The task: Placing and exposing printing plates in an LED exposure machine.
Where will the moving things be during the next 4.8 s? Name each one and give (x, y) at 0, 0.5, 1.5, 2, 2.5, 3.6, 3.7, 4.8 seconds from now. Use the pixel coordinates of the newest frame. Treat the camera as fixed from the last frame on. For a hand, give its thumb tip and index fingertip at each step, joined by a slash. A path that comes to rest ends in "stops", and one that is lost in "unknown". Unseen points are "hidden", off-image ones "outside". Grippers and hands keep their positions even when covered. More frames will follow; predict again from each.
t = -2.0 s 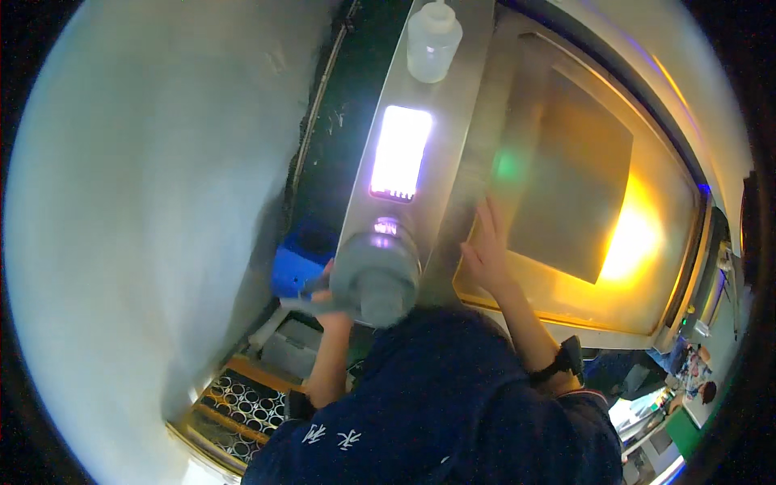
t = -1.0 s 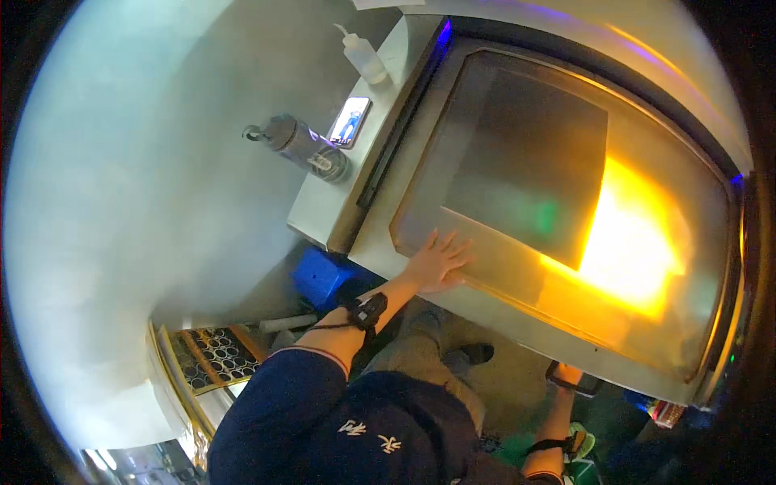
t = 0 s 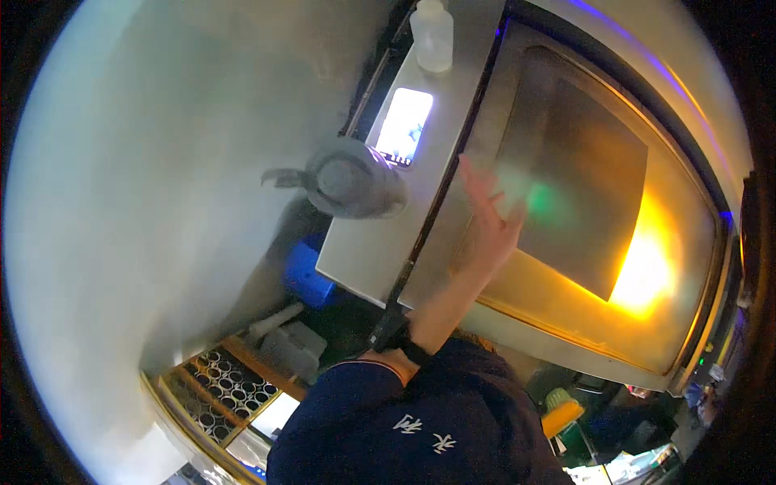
yellow squeegee: (560, 418) (618, 412) (537, 296) (523, 285) (567, 135) (507, 306) (509, 309) (570, 245)
left hand: (526, 205)/(476, 161) (473, 145)/(424, 125) (510, 299)/(516, 282) (496, 290)/(523, 271) (538, 103)/(559, 95) (479, 314)/(511, 292) (485, 317)/(517, 296) (569, 229)/(584, 216)
right hand: (564, 415)/(572, 409) (600, 421)/(605, 413) (563, 342)/(563, 316) (577, 334)/(578, 313) (623, 164)/(617, 140) (567, 351)/(574, 329) (572, 352)/(578, 331) (619, 276)/(620, 257)

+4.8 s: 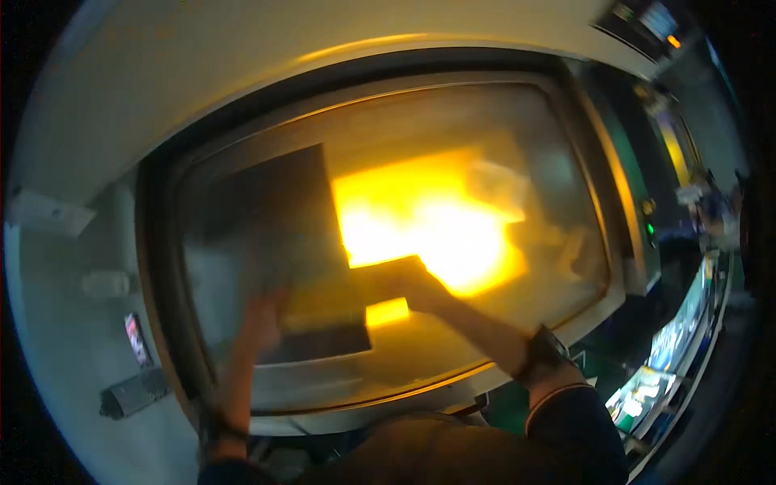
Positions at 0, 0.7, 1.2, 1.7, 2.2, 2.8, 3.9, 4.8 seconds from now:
yellow squeegee: (349, 291) (410, 317) (415, 295) (367, 369) (349, 168) (372, 243) (379, 327) hidden
left hand: (277, 319)/(285, 294) (370, 378)/(375, 345) (388, 369)/(382, 334) (304, 402)/(308, 377) (285, 181)/(287, 163) (292, 292)/(296, 280) (352, 468)/(331, 456) (272, 449)/(268, 425)
right hand: (394, 297)/(372, 283) (635, 231)/(643, 219) (634, 226)/(644, 213) (505, 352)/(518, 334) (504, 358)/(516, 342) (477, 329)/(498, 300) (435, 322)/(417, 303) (461, 402)/(486, 384)

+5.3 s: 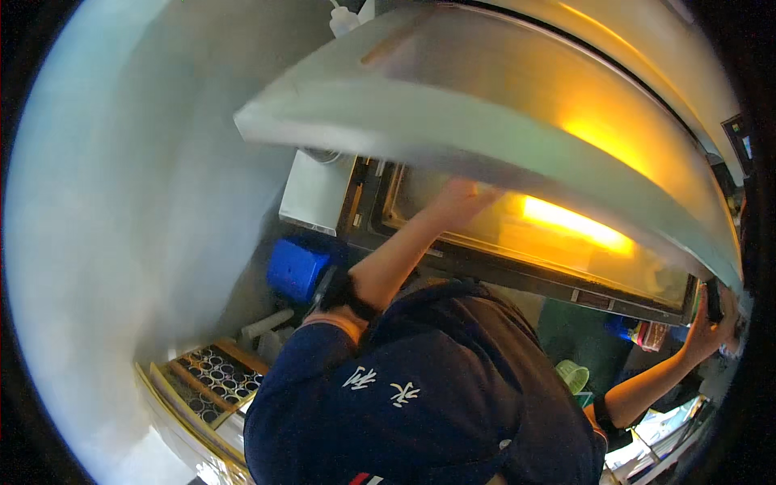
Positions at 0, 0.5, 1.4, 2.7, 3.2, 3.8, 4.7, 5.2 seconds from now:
green printing plate: (515, 116) (526, 123) (565, 323) outside hidden hidden hidden hidden
dark printing plate: hidden hidden hidden (469, 469) (553, 216) (539, 130) (534, 123) (534, 123)
metal exposure tray with clear lid: (546, 164) (560, 168) (560, 168) (560, 168) (560, 168) (667, 220) (558, 158) (549, 155)
left hand: (494, 203)/(487, 181) (493, 209)/(496, 184) (492, 214)/(499, 197) (535, 415)/(534, 416) (468, 289)/(473, 293) (526, 212)/(535, 193) (556, 331)/(562, 330) (527, 234)/(533, 200)
right hand: (714, 288)/(728, 288) (573, 201)/(594, 190) (533, 384)/(533, 374) (444, 443)/(455, 428) (561, 283)/(562, 279) unknown

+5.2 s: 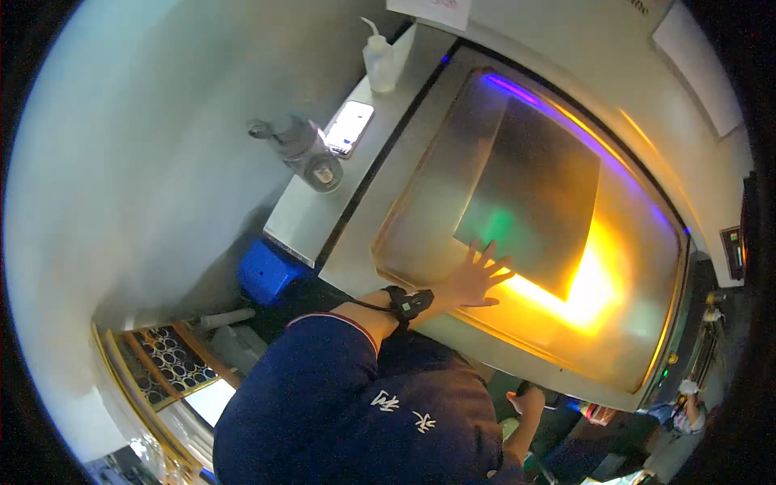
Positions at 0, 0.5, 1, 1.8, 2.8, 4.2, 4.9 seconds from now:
yellow squeegee: hidden hidden hidden hidden (554, 369) (535, 139) (515, 327)
metal exposure tray with clear lid: (540, 230) (570, 256) (557, 242) (528, 233) (568, 254) stops
left hand: (498, 303)/(513, 272) (493, 296)/(507, 264) (508, 315)/(505, 256) (502, 314)/(501, 250) (510, 357)/(535, 310) (488, 113)/(511, 109) (459, 310)/(488, 290)
right hand: (506, 395)/(524, 387) (512, 394)/(523, 390) (521, 380)/(529, 372) (507, 367)/(512, 360) (579, 415)/(582, 400) (579, 173)/(569, 145) (549, 350)/(551, 327)

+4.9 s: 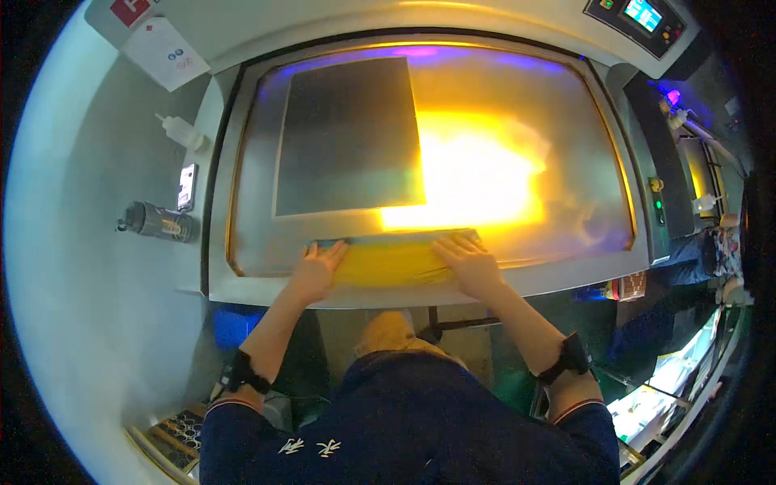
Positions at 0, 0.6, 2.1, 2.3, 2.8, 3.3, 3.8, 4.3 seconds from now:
yellow squeegee: (392, 259) (391, 67) (490, 278) (472, 282) (419, 226) (359, 88) (515, 270) (367, 364)
left hand: (328, 273)/(343, 241) (338, 80)/(356, 64) (420, 330)/(424, 294) (418, 343)/(412, 309) (349, 275)/(355, 243) (339, 130)/(329, 134) (435, 300)/(457, 264) (391, 426)/(364, 406)
right hand: (452, 262)/(433, 239) (440, 72)/(421, 57) (590, 241)/(585, 225) (631, 215)/(648, 205) (635, 219)/(657, 216) (636, 224)/(656, 219) (639, 217)/(659, 215) (603, 230)/(616, 220)

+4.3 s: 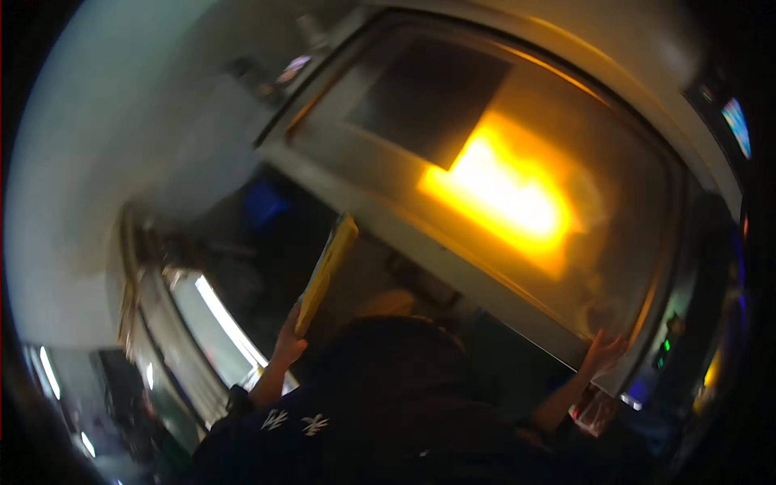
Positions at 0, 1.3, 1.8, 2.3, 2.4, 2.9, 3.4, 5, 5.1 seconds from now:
yellow squeegee: (325, 274) hidden (442, 226) (442, 226) (442, 226) (442, 226) hidden hidden hidden
dark printing plate: hidden hidden hidden hidden hidden (437, 84) (437, 84) (410, 124) (392, 143)
metal exposure tray with clear lid: hidden hidden (382, 51) (382, 51) (382, 51) (439, 105) (382, 108) (447, 155) (447, 155)
left hand: (304, 339)/(299, 306) (403, 250)/(413, 236) (389, 228)/(383, 217) (350, 260)/(344, 254) (350, 250)/(346, 243) (311, 193)/(316, 182) (294, 185)/(321, 171) (312, 85)/(333, 60) (340, 125)/(345, 112)

